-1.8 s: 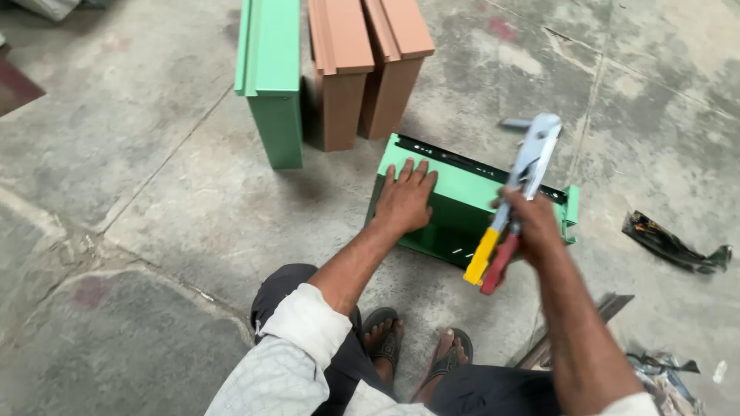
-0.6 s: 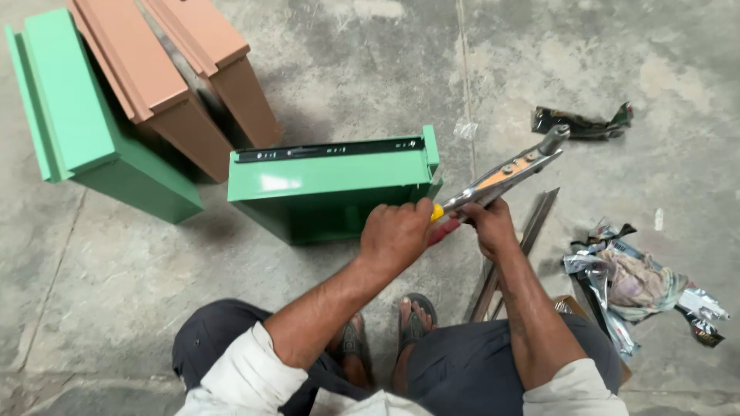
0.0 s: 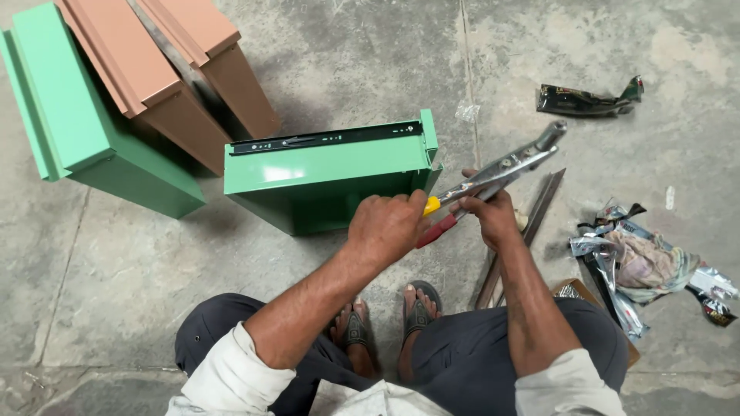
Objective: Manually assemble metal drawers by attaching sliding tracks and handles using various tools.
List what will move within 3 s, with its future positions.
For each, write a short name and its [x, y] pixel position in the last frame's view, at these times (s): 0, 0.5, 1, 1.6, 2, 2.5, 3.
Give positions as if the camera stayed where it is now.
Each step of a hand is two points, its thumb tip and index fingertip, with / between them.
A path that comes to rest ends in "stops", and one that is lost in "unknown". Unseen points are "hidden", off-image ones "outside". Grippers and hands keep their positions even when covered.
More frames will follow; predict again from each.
green metal drawer: [330, 179] [330, 179] [341, 191] [358, 187] [390, 241] [375, 193] [361, 159]
rivet gun with yellow and red handles: [480, 187] [510, 223] [485, 231] [464, 192] [482, 177] [503, 170] [487, 174]
left hand: [428, 224]/[412, 210] [254, 198]/[198, 189] [265, 205]/[255, 197] [271, 192]/[266, 196] [273, 191]/[287, 198] [270, 159]/[259, 154] [266, 124]/[258, 132]
right hand: [463, 202]/[467, 175] [513, 216]/[504, 180] [480, 209]/[482, 206] [442, 194]/[448, 184] [468, 190]/[472, 200] [491, 153]/[490, 157] [478, 149]/[474, 149]

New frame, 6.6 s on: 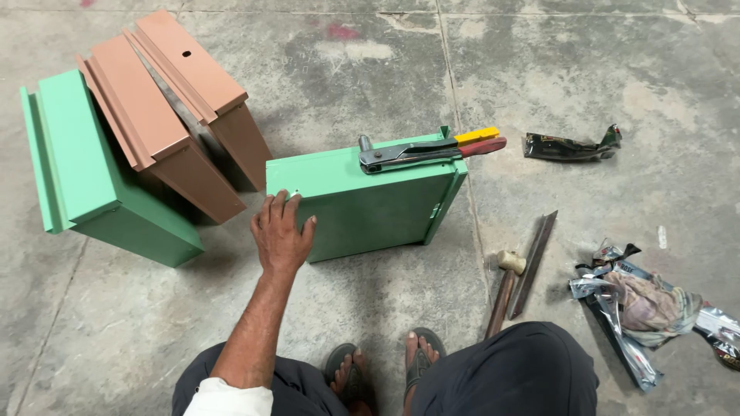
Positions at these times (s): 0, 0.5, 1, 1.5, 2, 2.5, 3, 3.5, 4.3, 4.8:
black drawer slide rail: hidden hidden hidden hidden hidden hidden hidden [562, 236] [389, 252] [349, 227]
small silver rivets: hidden [505, 270] [482, 272] [478, 265] [374, 270] [345, 279] [347, 283] [433, 217] [405, 231] [517, 201]
left hand: [311, 221]/[296, 197] [495, 282]/[493, 265] [483, 274]/[480, 278] [478, 272]/[478, 275] [380, 275]/[386, 275] [345, 284]/[349, 279] [347, 288]/[349, 282] [432, 227]/[428, 220] [395, 236]/[393, 236] [376, 241]/[369, 218]

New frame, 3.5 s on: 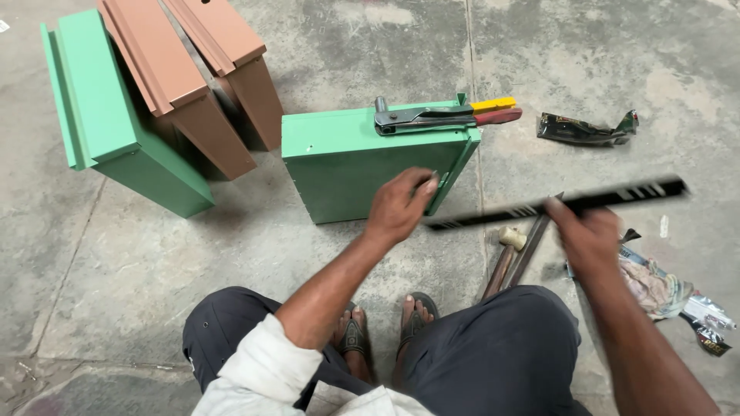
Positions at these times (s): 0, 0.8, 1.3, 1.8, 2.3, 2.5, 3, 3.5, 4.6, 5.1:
rivet gun with yellow and red handles: [445, 117] [445, 117] [445, 117] [435, 119] [438, 121] [457, 121] [512, 245] [470, 289] stops
black drawer slide rail: [557, 206] [388, 210] [352, 186] [352, 158] [353, 161] [352, 163] [368, 150] stops
small silver rivets: [434, 177] [406, 191] [517, 170] hidden hidden hidden hidden hidden hidden hidden
left hand: [432, 186]/[429, 181] [396, 193]/[393, 194] [377, 201]/[372, 179] [367, 171]/[367, 152] [368, 172]/[368, 153] [369, 173]/[368, 154] [392, 162]/[383, 145] stops
right hand: [550, 210]/[552, 229] [406, 195]/[406, 193] [520, 149]/[525, 150] [460, 99]/[458, 103] [422, 146]/[430, 123] [438, 142]/[448, 125] [497, 239]/[504, 241] [498, 177]/[492, 171] [454, 141]/[450, 144] [450, 141]/[445, 143]

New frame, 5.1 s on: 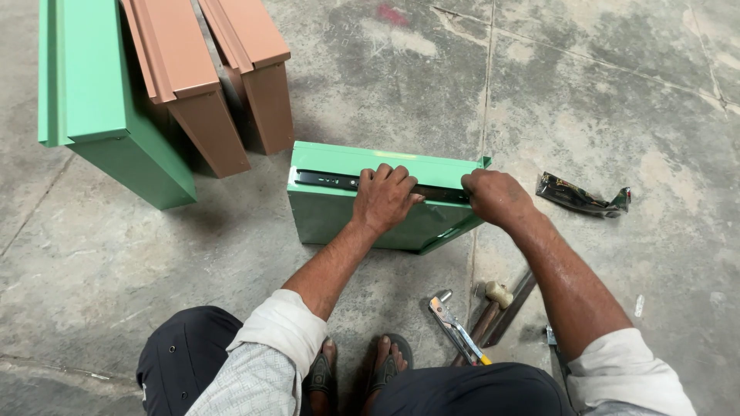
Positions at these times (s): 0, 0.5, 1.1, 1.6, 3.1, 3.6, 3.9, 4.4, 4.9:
rivet gun with yellow and red handles: [460, 333] [460, 333] [460, 333] [460, 333] [460, 333] [460, 333] [460, 333] [470, 329] [561, 276]
small silver rivets: hidden [488, 173] [335, 175] hidden hidden hidden hidden hidden hidden
hammer with wooden handle: [488, 317] [488, 317] [488, 317] [488, 317] [488, 317] [488, 317] [488, 317] [479, 336] [436, 316]
left hand: [419, 200]/[411, 184] [419, 198]/[407, 187] [416, 195]/[410, 178] [424, 202]/[408, 190] [423, 206]/[406, 193] [425, 201]/[414, 190] [427, 203]/[414, 188] [439, 206]/[433, 187] [451, 200]/[461, 192]
right hand: [479, 192]/[473, 192] [487, 178]/[491, 174] [337, 174]/[339, 170] [323, 180]/[327, 176] [337, 185]/[332, 184] [449, 169]/[451, 160] [476, 345]/[481, 339] [469, 339]/[477, 327] [552, 270]/[552, 263]

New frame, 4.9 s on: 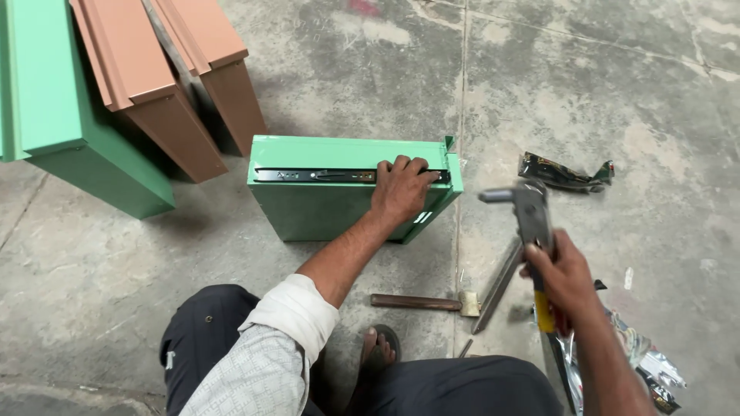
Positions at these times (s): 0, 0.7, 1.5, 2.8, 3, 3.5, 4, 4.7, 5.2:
rivet gun with yellow and red handles: [539, 254] [507, 208] [516, 206] [492, 240] [480, 240] [474, 238] [474, 237] [468, 231] [473, 258]
black drawer slide rail: [351, 176] [344, 172] [340, 175] [318, 190] stops
left hand: [426, 187]/[436, 179] [415, 182]/[433, 173] [419, 182]/[432, 175] [512, 295]/[521, 298] [503, 308]/[507, 322] [500, 309]/[510, 321] [496, 300]/[503, 316] [490, 294]/[498, 314] [478, 300]/[504, 322]
right hand: [530, 249]/[530, 242] [488, 197]/[499, 194] [477, 199]/[501, 190] [477, 213]/[471, 168] [479, 221]/[461, 179] [460, 216]/[445, 188] [491, 232]/[495, 198] [484, 211]/[483, 187] [455, 241]/[470, 236]

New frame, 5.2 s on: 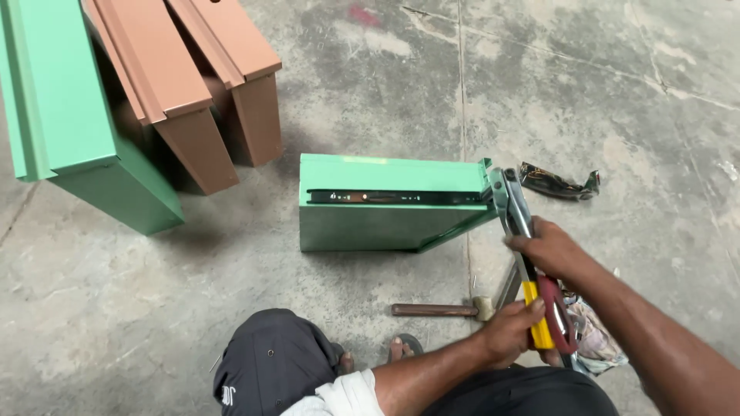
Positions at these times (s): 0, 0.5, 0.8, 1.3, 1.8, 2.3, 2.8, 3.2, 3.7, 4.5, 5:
rivet gun with yellow and red handles: [527, 254] [525, 249] [528, 244] [529, 253] [514, 258] [529, 243] [528, 256] [519, 254] [528, 237] [511, 240] [507, 233]
left hand: [534, 294]/[558, 314] [516, 291]/[541, 310] [512, 291]/[529, 311] [513, 299]/[533, 320] [501, 293]/[543, 314] [504, 283]/[537, 302] [508, 278]/[548, 300] [553, 313]/[540, 298] [515, 274]/[534, 295] [545, 288]/[524, 282] [527, 264]/[518, 270]
right hand: [508, 238]/[516, 234] [531, 257]/[545, 225] [554, 233]/[553, 195] [524, 252]/[520, 252] [499, 259]/[506, 267] [541, 235]/[551, 219] [517, 241]/[510, 253] [497, 249]/[505, 252] [567, 232]/[566, 205] [547, 93]/[554, 83] [492, 224]/[516, 198]

